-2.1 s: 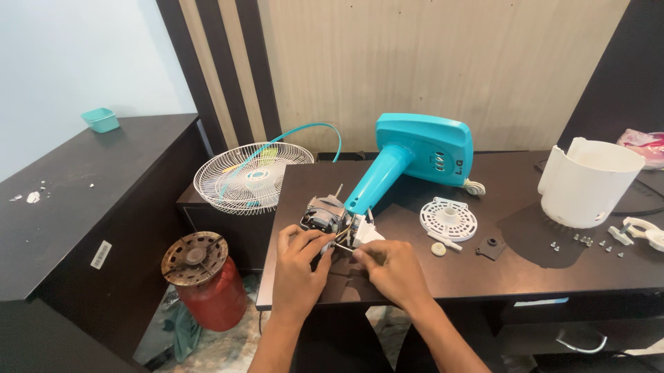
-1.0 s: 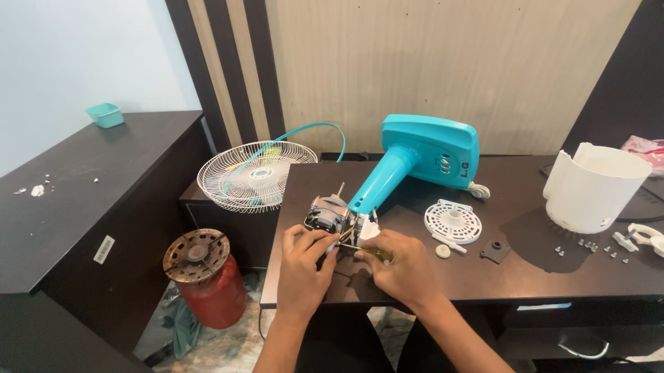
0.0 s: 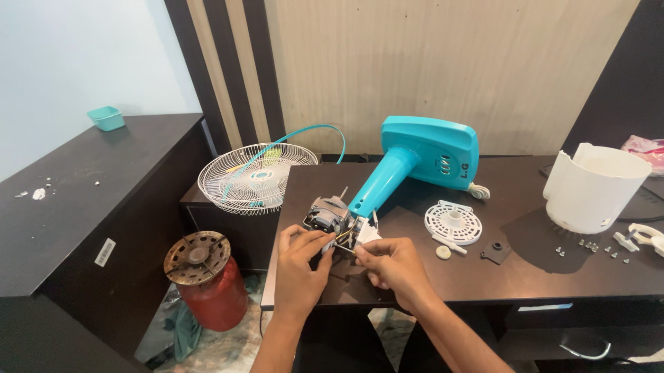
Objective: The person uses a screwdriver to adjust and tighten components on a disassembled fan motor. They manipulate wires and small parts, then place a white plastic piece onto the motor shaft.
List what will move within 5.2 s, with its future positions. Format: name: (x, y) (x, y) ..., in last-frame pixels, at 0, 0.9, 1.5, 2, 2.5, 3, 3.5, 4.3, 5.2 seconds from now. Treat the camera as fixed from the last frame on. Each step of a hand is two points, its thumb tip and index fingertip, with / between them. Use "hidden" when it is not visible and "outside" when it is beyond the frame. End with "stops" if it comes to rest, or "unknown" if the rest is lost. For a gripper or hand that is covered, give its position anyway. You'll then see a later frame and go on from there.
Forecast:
yellow-handled screwdriver: (357, 254) (356, 253) (360, 255) (382, 255) (386, 243) (385, 241) (401, 231) (395, 231) (390, 231)
left hand: (333, 251)/(334, 233) (333, 250)/(332, 233) (335, 251)/(331, 236) (339, 265)/(337, 235) (337, 256)/(332, 234) (328, 250)/(332, 232) (337, 245)/(332, 230) (330, 249)/(329, 229) (326, 251)/(330, 229)
right hand: (357, 252)/(355, 257) (352, 257)/(357, 250) (353, 255)/(360, 259) (369, 252)/(369, 256) (384, 245)/(380, 247) (387, 245)/(382, 247) (403, 231)/(385, 238) (400, 234)/(384, 244) (395, 236)/(383, 247)

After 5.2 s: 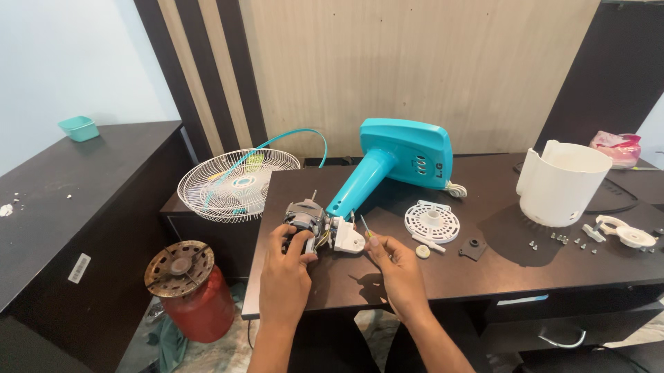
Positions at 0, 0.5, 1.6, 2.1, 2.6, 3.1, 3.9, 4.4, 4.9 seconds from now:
yellow-handled screwdriver: (369, 234) (370, 235) (370, 235) (371, 235) (371, 235) (372, 235) (373, 235) (373, 235) (351, 264)
left hand: (307, 257)/(309, 235) (311, 251)/(307, 235) (315, 251)/(312, 237) (315, 257)/(310, 237) (315, 261)/(313, 237) (313, 258)/(309, 237) (324, 256)/(310, 237) (321, 257)/(311, 238) (314, 255)/(311, 236)
right hand: (374, 239)/(363, 250) (373, 242)/(362, 252) (374, 243)/(362, 251) (375, 241)/(363, 249) (375, 241)/(364, 250) (376, 241)/(364, 250) (378, 241)/(365, 251) (377, 240)/(366, 250) (341, 270)/(342, 258)

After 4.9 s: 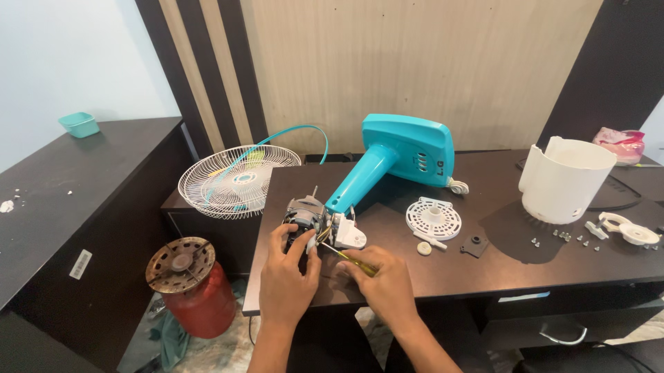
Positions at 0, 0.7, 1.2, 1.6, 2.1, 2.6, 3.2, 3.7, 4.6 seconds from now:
yellow-handled screwdriver: (352, 260) (349, 260) (349, 260) (343, 254) (342, 251) (341, 251) (343, 254) (344, 253) (376, 227)
left hand: (315, 252)/(311, 232) (315, 252)/(311, 232) (316, 251)/(311, 232) (315, 250)/(312, 231) (315, 251)/(312, 232) (315, 251)/(312, 232) (316, 249)/(313, 234) (316, 248)/(313, 231) (328, 253)/(300, 220)
right hand: (341, 266)/(343, 254) (340, 262)/(340, 254) (342, 262)/(342, 253) (350, 259)/(344, 247) (345, 258)/(341, 247) (344, 253)/(344, 251) (337, 251)/(339, 252) (337, 253)/(341, 256) (377, 225)/(375, 247)

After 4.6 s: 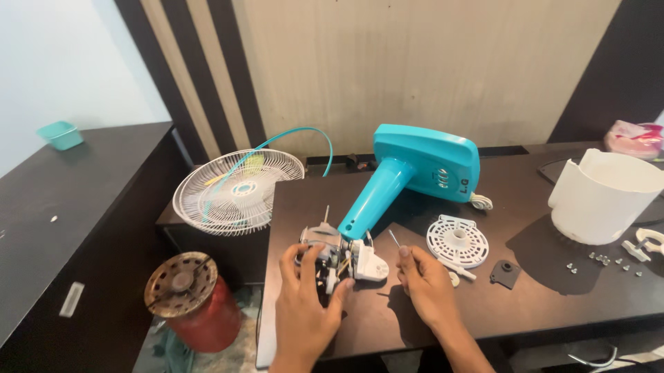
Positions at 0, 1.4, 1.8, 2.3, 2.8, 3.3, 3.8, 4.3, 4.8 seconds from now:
yellow-handled screwdriver: (402, 250) (404, 256) (408, 249) (393, 242) (388, 256) (381, 261) (381, 265) (472, 256) (489, 158)
metal fan motor with white bracket: (324, 251) (321, 252) (327, 237) (313, 244) (323, 246) (320, 245) (318, 252) (318, 252) (325, 251)
left hand: (349, 283)/(320, 244) (335, 285)/(322, 254) (334, 274)/(327, 242) (327, 282)/(314, 246) (334, 283)/(321, 245) (328, 278)/(304, 243) (288, 254)/(291, 246) (303, 258)/(283, 230) (342, 287)/(304, 233)
right hand: (403, 249)/(399, 271) (408, 255)/(397, 274) (412, 249)/(402, 269) (395, 247)/(386, 263) (385, 258)/(382, 269) (379, 264)/(378, 273) (378, 268)/(378, 275) (454, 236)/(452, 241) (458, 171)/(465, 168)

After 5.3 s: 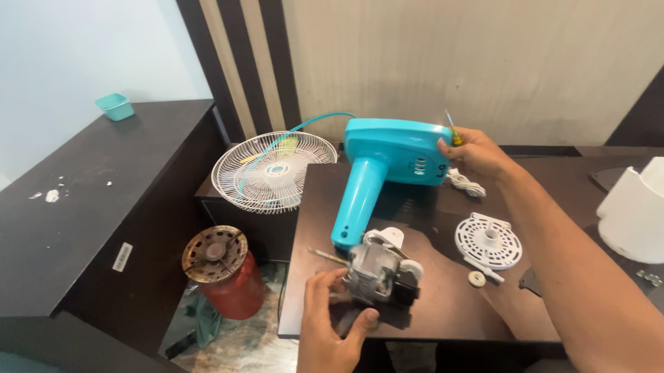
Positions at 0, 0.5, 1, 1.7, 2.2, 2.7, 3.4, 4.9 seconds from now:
yellow-handled screwdriver: (455, 133) (455, 130) (420, 282) (439, 293) (470, 284) (449, 297) (520, 300) (479, 252)
metal fan motor with white bracket: (376, 273) (377, 276) (377, 276) (395, 276) (425, 262) (411, 258) (404, 257) (416, 262)
turquoise fan base with stand: (385, 166) (356, 162) (356, 166) (333, 168) (334, 167) (337, 160) (343, 157) (332, 153)
left hand: (376, 307)/(344, 268) (310, 197)/(293, 187) (337, 193)/(341, 200) (341, 202)/(321, 199) (360, 205)/(320, 195) (358, 206)/(326, 190) (348, 198)/(335, 192) (333, 184)/(331, 182)
right hand: (436, 141)/(436, 145) (429, 141)/(438, 120) (381, 321)/(393, 244) (394, 314)/(421, 259) (414, 295)/(451, 255) (405, 289)/(439, 253) (477, 275)/(473, 266) (456, 250)/(445, 225)

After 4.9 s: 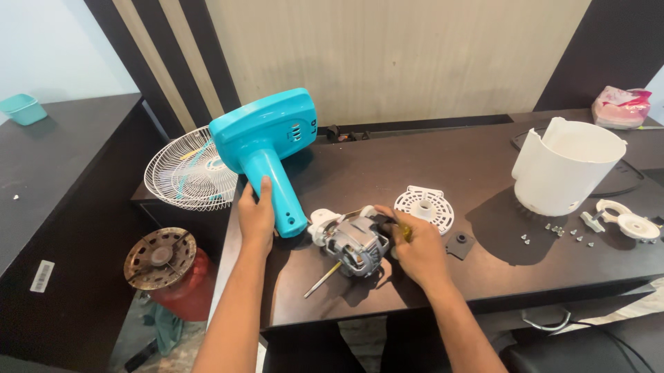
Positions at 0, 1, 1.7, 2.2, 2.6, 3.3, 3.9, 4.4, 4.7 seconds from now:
yellow-handled screwdriver: (403, 229) (435, 240) (433, 246) (427, 238) (432, 242) stops
small cream plastic gear: (402, 244) (402, 244) (402, 244) (402, 244) (402, 244) (430, 229) (388, 181) (406, 204) (410, 207)
white plastic pin: (418, 232) (418, 232) (418, 232) (418, 232) (418, 232) (434, 228) (448, 226) (475, 220) (472, 220)
left hand: (267, 177)/(268, 175) (262, 183)/(245, 187) (258, 187)/(248, 192) (263, 187)/(258, 188) (388, 226)/(398, 208) (427, 242)/(429, 225) (399, 191)/(387, 174) (413, 216)/(404, 193) (416, 222)/(406, 200)
right hand: (391, 229)/(379, 206) (418, 242)/(427, 219) (417, 242)/(427, 224) (423, 244)/(426, 226) (448, 233)/(450, 222) (437, 236)/(443, 234) (436, 235)/(444, 229) (452, 227)/(457, 228) (447, 230)/(450, 225)

